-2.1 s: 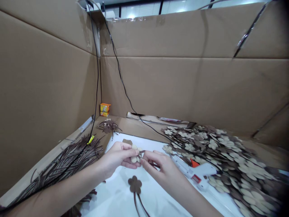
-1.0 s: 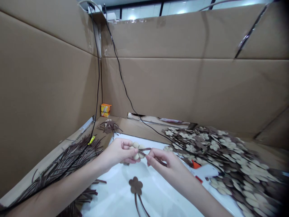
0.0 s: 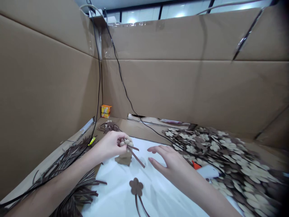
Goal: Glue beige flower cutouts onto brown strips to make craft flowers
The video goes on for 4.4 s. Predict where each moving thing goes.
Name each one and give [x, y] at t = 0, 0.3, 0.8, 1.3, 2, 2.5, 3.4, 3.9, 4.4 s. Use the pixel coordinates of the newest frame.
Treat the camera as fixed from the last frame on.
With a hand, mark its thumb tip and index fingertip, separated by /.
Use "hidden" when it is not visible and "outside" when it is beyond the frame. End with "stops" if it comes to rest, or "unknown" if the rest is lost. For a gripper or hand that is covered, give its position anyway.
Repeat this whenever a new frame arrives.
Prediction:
beige and brown flower with strip tails: [126, 143] [132, 153] [141, 147] [137, 149] [134, 164] [129, 158] [113, 158] [123, 161] [123, 152]
left hand: [126, 148]/[132, 146] [130, 158]/[139, 147] [135, 146]/[126, 158] [141, 145]/[136, 153] [138, 165]/[134, 168] [133, 161]/[126, 162] [117, 163]/[115, 166] [125, 166]/[122, 166] [123, 150]/[121, 155]
right hand: [151, 158]/[148, 152] [141, 158]/[137, 155] [152, 152]/[150, 154] [149, 179]/[137, 182] [141, 168]/[136, 166] [136, 173]/[140, 180] [184, 137]/[185, 153] [130, 165]/[130, 176] [164, 145]/[161, 160]

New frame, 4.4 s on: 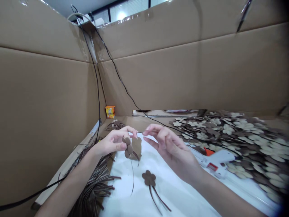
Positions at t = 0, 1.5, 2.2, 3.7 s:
beige and brown flower with strip tails: [128, 148] [111, 139] [118, 139] [119, 134]
left hand: [128, 146]/[128, 150] [110, 136]/[113, 148] [117, 134]/[118, 145] [121, 129]/[123, 140]
right hand: [164, 136]/[164, 150] [152, 144]/[156, 154] [152, 132]/[152, 141] [150, 137]/[156, 144]

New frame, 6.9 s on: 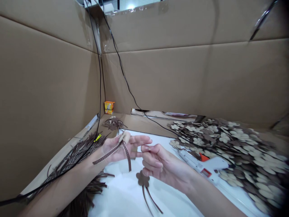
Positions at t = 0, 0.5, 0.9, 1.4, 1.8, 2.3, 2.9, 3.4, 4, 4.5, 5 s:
beige and brown flower with strip tails: [124, 138] [122, 137] [118, 133] [131, 133] [129, 127] [119, 126] hidden hidden hidden hidden hidden
left hand: [121, 135]/[122, 147] [121, 134]/[119, 146] [118, 129]/[117, 141] [130, 134]/[135, 137] [129, 132]/[131, 130] [122, 130]/[119, 130] [140, 129]/[140, 132] [155, 157]/[144, 166] [157, 167]/[147, 177] [154, 164]/[147, 173] [150, 152]/[150, 161]
right hand: [145, 145]/[147, 153] [143, 150]/[149, 161] [144, 152]/[137, 153] [146, 144]/[146, 150] [149, 141]/[145, 141] [152, 138]/[156, 141] [166, 133]/[159, 142] [159, 148]/[156, 159] [166, 156]/[161, 168] [165, 153]/[160, 168] [163, 136]/[159, 139]

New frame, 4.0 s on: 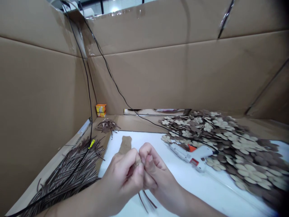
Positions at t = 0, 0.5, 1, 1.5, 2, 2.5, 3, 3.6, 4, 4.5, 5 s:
left hand: [142, 164]/[134, 175] [140, 161]/[134, 171] [136, 150]/[138, 159] [136, 149]/[136, 158] [135, 146]/[138, 150] [135, 147]/[137, 140] [129, 143]/[135, 147] [138, 153]/[140, 156] [136, 154]/[133, 158] [134, 152]/[131, 145] [127, 140]/[132, 134]
right hand: [148, 152]/[146, 165] [147, 150]/[145, 165] [148, 133]/[145, 137] [144, 143]/[140, 135] [149, 136]/[153, 135] [145, 141]/[140, 134] [144, 149]/[134, 140] [141, 150]/[131, 140] [137, 160]/[125, 147] [137, 154]/[133, 151] [147, 137]/[146, 130]

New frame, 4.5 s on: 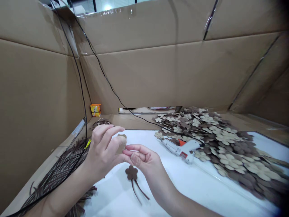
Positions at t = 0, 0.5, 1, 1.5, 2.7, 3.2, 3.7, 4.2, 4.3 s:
left hand: [127, 149]/[123, 142] [120, 137]/[125, 132] [128, 141]/[129, 131] [128, 144]/[136, 140] [130, 143]/[130, 138] [124, 140]/[126, 142] [126, 144]/[132, 144] [119, 132]/[119, 138] [119, 131]/[120, 139]
right hand: [130, 150]/[127, 148] [139, 134]/[139, 127] [140, 134]/[138, 131] [134, 143]/[135, 146] [140, 135]/[131, 136] [138, 137]/[129, 137] [143, 136]/[133, 135] [141, 137]/[133, 134] [140, 139]/[135, 133]

